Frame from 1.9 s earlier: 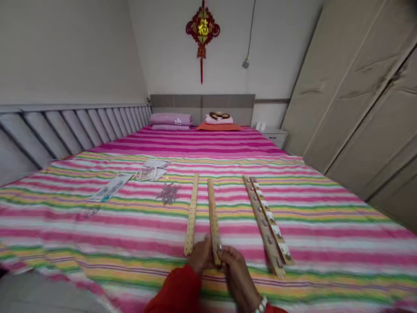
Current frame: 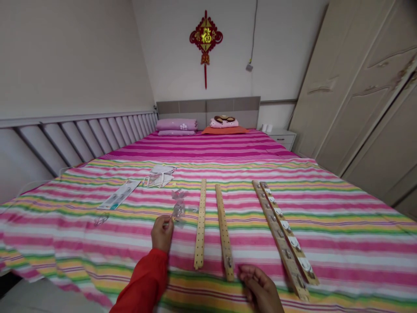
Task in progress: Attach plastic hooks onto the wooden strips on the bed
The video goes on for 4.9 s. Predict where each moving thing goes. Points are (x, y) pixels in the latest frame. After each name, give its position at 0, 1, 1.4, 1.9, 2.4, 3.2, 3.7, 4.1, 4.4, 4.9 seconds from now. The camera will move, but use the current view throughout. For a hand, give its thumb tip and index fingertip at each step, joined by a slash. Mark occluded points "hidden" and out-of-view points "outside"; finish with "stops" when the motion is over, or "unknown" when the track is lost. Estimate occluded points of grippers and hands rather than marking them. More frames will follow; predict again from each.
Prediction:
clear plastic hook: (167, 223) (164, 202) (204, 230) (228, 260) (232, 250) (226, 238) stops
left hand: (171, 220)/(170, 222) (163, 206)/(161, 209) (199, 235)/(199, 238) (224, 256)/(222, 261) (232, 241)/(229, 240) (224, 232)/(223, 231) (223, 234)/(222, 232) (221, 235)/(221, 227) (222, 238)/(229, 235) (224, 239)/(229, 235)
right hand: (243, 274)/(242, 269) (211, 254)/(213, 255) (220, 244)/(218, 247) (233, 256)/(230, 253) (237, 246)/(237, 250) (231, 238)/(231, 238) (230, 238)/(231, 238) (230, 238)/(231, 236) (230, 239)/(224, 231) (228, 240)/(220, 230)

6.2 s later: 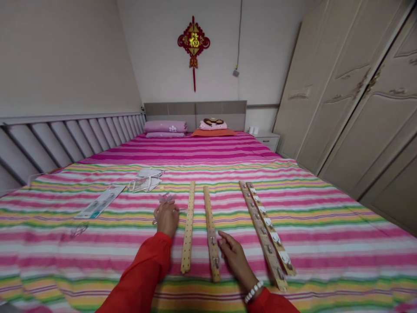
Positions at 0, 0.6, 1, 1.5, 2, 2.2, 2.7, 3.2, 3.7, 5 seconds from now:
clear plastic hook: (164, 205) (207, 237) (213, 252) (212, 225) stops
left hand: (175, 210)/(178, 211) (193, 238)/(199, 243) (205, 249)/(208, 256) (212, 224)/(210, 223) (209, 220)/(207, 218) (208, 221)/(207, 220) (207, 222)/(207, 220) (207, 225)/(212, 222) (212, 223)/(214, 224) unknown
right hand: (219, 239)/(217, 232) (223, 235)/(220, 236) (217, 247)/(217, 251) (216, 227)/(217, 227) (214, 222)/(215, 220) (214, 223)/(215, 221) (214, 224)/(214, 222) (213, 225)/(208, 218) (212, 225)/(206, 218) (217, 223)/(216, 218)

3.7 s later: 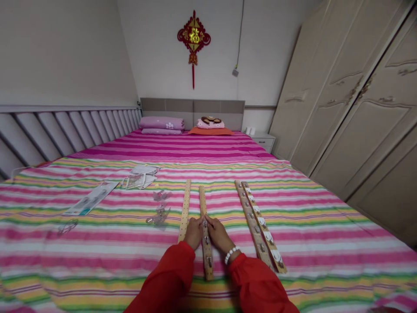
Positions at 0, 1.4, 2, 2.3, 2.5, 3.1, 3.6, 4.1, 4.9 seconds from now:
clear plastic hook: hidden hidden (198, 214) (205, 221) (204, 224) (204, 224) (204, 211) stops
right hand: (207, 223)/(201, 217) (212, 222)/(211, 216) (214, 217)/(210, 221) (212, 217)/(207, 223) (207, 225)/(206, 220) (208, 221)/(206, 217) (209, 208)/(209, 208) (207, 205)/(208, 204) (207, 208)/(206, 207)

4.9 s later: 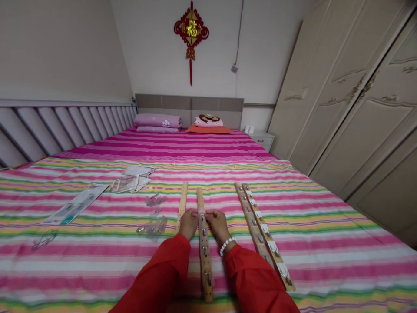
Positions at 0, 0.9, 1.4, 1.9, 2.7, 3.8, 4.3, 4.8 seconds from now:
clear plastic hook: hidden hidden hidden (153, 220) (180, 226) (203, 222) (201, 203) (201, 202)
left hand: (199, 217)/(201, 214) (205, 216)/(206, 217) (197, 217)/(197, 213) (164, 220)/(164, 220) (174, 230)/(178, 230) (203, 223)/(199, 221) (202, 201)/(198, 202) (199, 205)/(198, 204)
right hand: (205, 215)/(204, 214) (203, 216)/(197, 211) (207, 216)/(207, 207) (211, 215)/(211, 215) (210, 219)/(210, 224) (204, 221)/(201, 213) (205, 200)/(206, 199) (205, 202)/(204, 200)

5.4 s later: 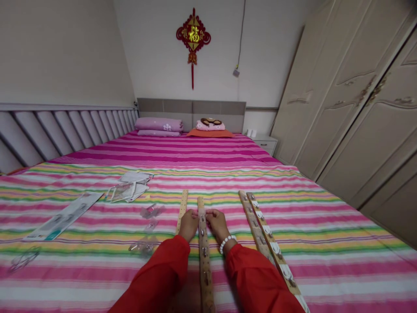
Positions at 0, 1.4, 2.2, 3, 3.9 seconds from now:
wooden strip: (205, 256) (205, 259) (208, 290) (207, 278) (207, 278)
clear plastic hook: (207, 277) (206, 281) outside stops
clear plastic hook: (205, 251) (204, 254) (207, 299) stops
clear plastic hook: (203, 232) (203, 235) (206, 268) stops
clear plastic hook: (202, 217) (202, 220) (205, 245) stops
clear plastic hook: hidden hidden hidden (146, 246) (136, 248)
left hand: (197, 219)/(198, 218) (201, 223)/(202, 227) unknown
right hand: (206, 216)/(205, 214) (205, 219)/(206, 228) (210, 246)/(214, 260) (212, 248)/(210, 249) (214, 248)/(212, 246)

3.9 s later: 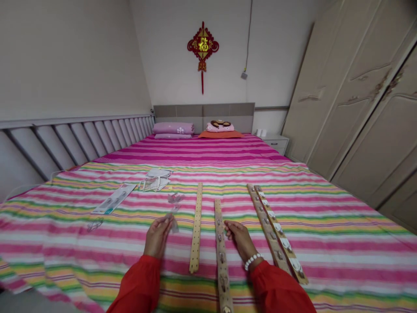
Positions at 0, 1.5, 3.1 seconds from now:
clear plastic hook: (169, 218) (219, 216) (217, 209)
left hand: (169, 220)/(167, 218) (219, 214)/(218, 212) (216, 209)/(216, 207)
right hand: (226, 222)/(225, 222) (221, 209)/(220, 203) (220, 206)/(218, 203)

